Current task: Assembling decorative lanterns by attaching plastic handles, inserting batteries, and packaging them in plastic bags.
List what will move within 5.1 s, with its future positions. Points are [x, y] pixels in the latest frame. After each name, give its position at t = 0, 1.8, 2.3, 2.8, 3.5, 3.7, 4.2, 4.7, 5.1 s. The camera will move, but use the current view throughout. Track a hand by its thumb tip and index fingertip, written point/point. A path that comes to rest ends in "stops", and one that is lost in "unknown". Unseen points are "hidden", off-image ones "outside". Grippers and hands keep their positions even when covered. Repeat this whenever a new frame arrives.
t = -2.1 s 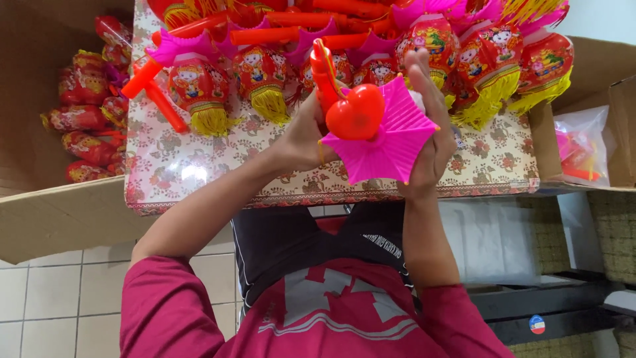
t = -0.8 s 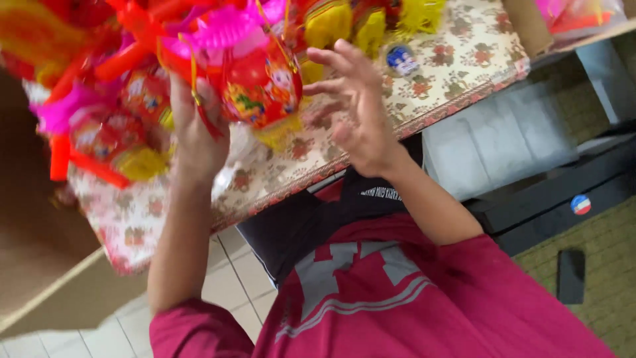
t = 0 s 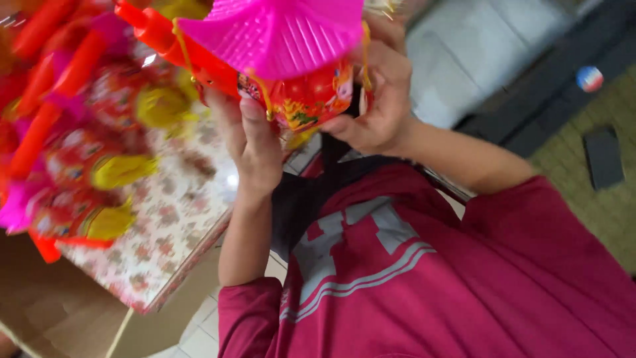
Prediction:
red lantern with pink roof and handle: [296, 75] [363, 74] [247, 94] [265, 34] [305, 58] [199, 136] [152, 210] [121, 212] [160, 240]
clear plastic bag: [482, 60] [549, 106] hidden hidden [296, 313] [257, 335] [224, 275] [223, 275] [225, 281]
left hand: [248, 99]/[206, 60] [319, 110]/[332, 62] [210, 137]/[232, 134] [235, 65]/[205, 41] [237, 96]/[258, 49] [172, 173]/[185, 133] [133, 264]/[147, 228] [111, 256]/[44, 234] [148, 292]/[106, 236]
right hand: [331, 122]/[342, 44] [560, 72]/[507, 78] unknown

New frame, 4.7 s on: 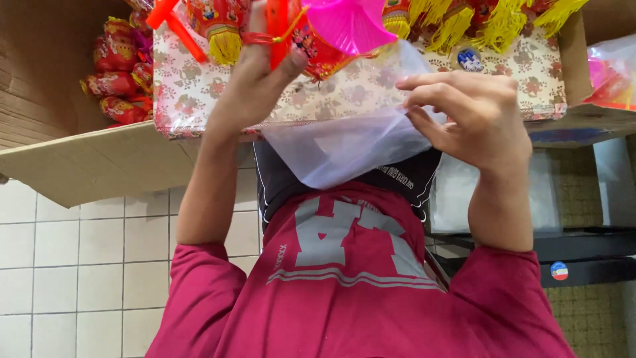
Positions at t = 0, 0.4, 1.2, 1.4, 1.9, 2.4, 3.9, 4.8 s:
red lantern with pink roof and handle: [333, 35] [357, 68] [326, 111] [324, 110] [312, 124] [320, 144] [386, 160] [338, 148]
clear plastic bag: [348, 134] [326, 146] [326, 163] [334, 163] [319, 158] [332, 158] [411, 117] [344, 110]
left hand: [300, 49]/outside [315, 88]/[311, 36] [289, 115]/[314, 69] [292, 109]/[307, 95] [289, 125]/[265, 102] [325, 126]/[273, 111] [353, 130]/[319, 51] [192, 34]/[209, 63]
right hand: [403, 99]/[412, 106] [398, 105]/[414, 107] [385, 124]/[413, 132] [382, 129]/[426, 107] [382, 140]/[440, 119] [377, 160]/[431, 127] [543, 83]/[581, 86] [447, 91]/[421, 94]

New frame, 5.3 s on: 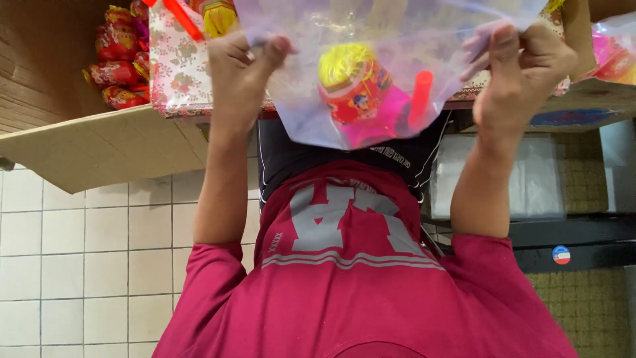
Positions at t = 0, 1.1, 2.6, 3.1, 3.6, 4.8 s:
red lantern with pink roof and handle: [360, 99] [370, 138] outside outside [635, 43] outside
clear plastic bag: [373, 65] [397, 124] outside [627, 38] [623, 48] outside
left hand: [290, 42]/[296, 51] [254, 67]/[250, 50] outside [572, 68]/[629, 11] [592, 75]/[595, 39] outside
right hand: [506, 28]/[479, 40] [603, 107]/[589, 90] unknown

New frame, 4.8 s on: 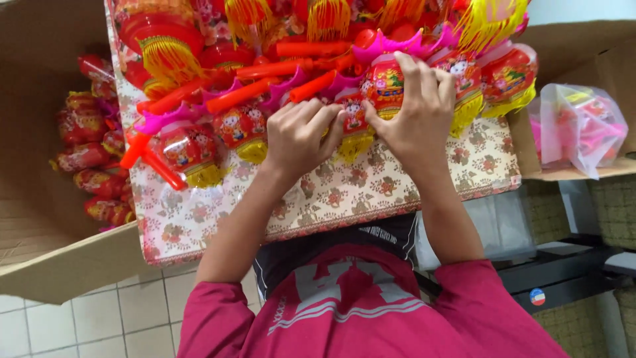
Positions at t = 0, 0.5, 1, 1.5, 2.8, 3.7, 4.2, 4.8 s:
red lantern with pink roof and heart: [390, 85] [403, 100] [388, 151] [355, 180] [347, 186] stops
orange-red tube handle: [312, 87] [299, 92] [286, 112] [307, 133] [302, 149] [307, 153] [308, 150] [274, 141]
orange-red handle cap: hidden hidden [308, 97] [332, 121] [345, 145] [341, 153] [339, 148] [313, 142]
left hand: [344, 113]/[339, 117] [319, 91]/[263, 63] [288, 123]/[286, 105] [313, 145]/[298, 121] [310, 149]/[304, 143] [321, 171]/[310, 139] [306, 148]/[314, 135] [267, 155]/[289, 127]
right hand: [364, 100]/[398, 57] [419, 116]/[447, 49] [400, 184]/[433, 112] [359, 212]/[354, 157] [330, 152]/[330, 133] [326, 154]/[323, 137] [331, 142]/[326, 137] [318, 155]/[312, 129]

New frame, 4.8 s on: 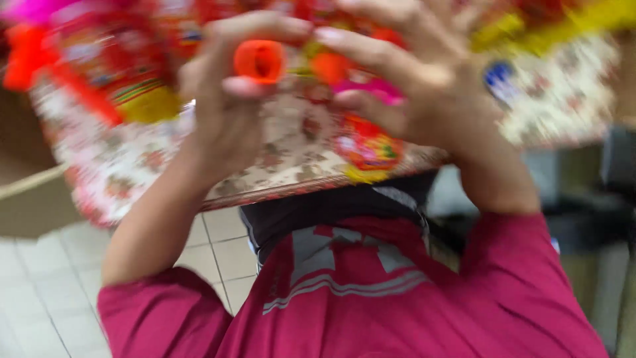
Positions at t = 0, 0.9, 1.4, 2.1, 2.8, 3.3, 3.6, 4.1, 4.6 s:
red lantern with pink roof and heart: [370, 139] [370, 139] [370, 139] [370, 139] [370, 139] [370, 139] [370, 139] [401, 176] [411, 162]
orange-red tube handle: [259, 63] [334, 113] [342, 124] [334, 127] [352, 135] [324, 113] [272, 81] [288, 71] [283, 66]
orange-red handle cap: [330, 67] [269, 46] [269, 46] [269, 46] [269, 46] hidden hidden hidden hidden
blue and white battery: [504, 83] [521, 78] [388, 135] hidden hidden hidden hidden hidden hidden
blue and white battery: [496, 86] [496, 86] [496, 86] [506, 80] [403, 155] [343, 121] [281, 80] [305, 65] [304, 60]
left hand: [244, 97]/[290, 35] [346, 136]/[349, 91] [360, 148]/[351, 103] [332, 136]/[340, 108] [357, 149]/[372, 115] [331, 137]/[347, 75] [276, 87]/[285, 45] [299, 87]/[312, 49] [290, 75]/[312, 56]
right hand: [343, 95]/[334, 41] [517, 79]/[552, 76] [377, 151]/[416, 142] [468, 110]/[497, 80] [401, 170]/[437, 174] [343, 139]/[346, 125] [375, 115]/[375, 51] [397, 130]/[399, 133] [431, 122]/[418, 135]

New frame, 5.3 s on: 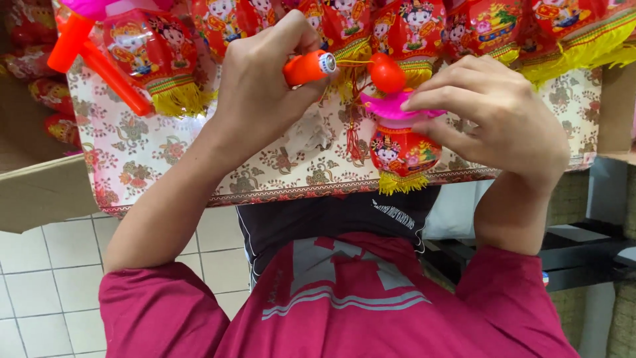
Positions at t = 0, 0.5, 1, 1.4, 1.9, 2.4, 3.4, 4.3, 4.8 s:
orange-red tube handle: [303, 68] [302, 67] [316, 55] [329, 65] [334, 77] [327, 71] [331, 76] [337, 58] [337, 56]
orange-red handle cap: hidden [330, 104] [376, 57] [375, 63] [369, 75] [382, 68] [382, 79] [391, 65] [394, 58]
blue and white battery: [327, 63] [316, 49] [339, 37] hidden hidden hidden hidden hidden hidden
left hand: [323, 71]/[303, 59] [356, 90]/[316, 57] [339, 72]/[327, 41] [350, 86]/[342, 39] [348, 95]/[345, 53] [341, 74]/[335, 20] [332, 64]/[327, 50] [326, 69]/[320, 38] [327, 71]/[319, 15]
right hand: [410, 127]/[411, 107] [336, 91]/[342, 72] [391, 39]/[398, 32] [384, 56]/[396, 41] [373, 65]/[373, 68] [379, 72]/[391, 48] [373, 89]/[388, 60] [390, 72]/[403, 44] [394, 64]/[407, 40]

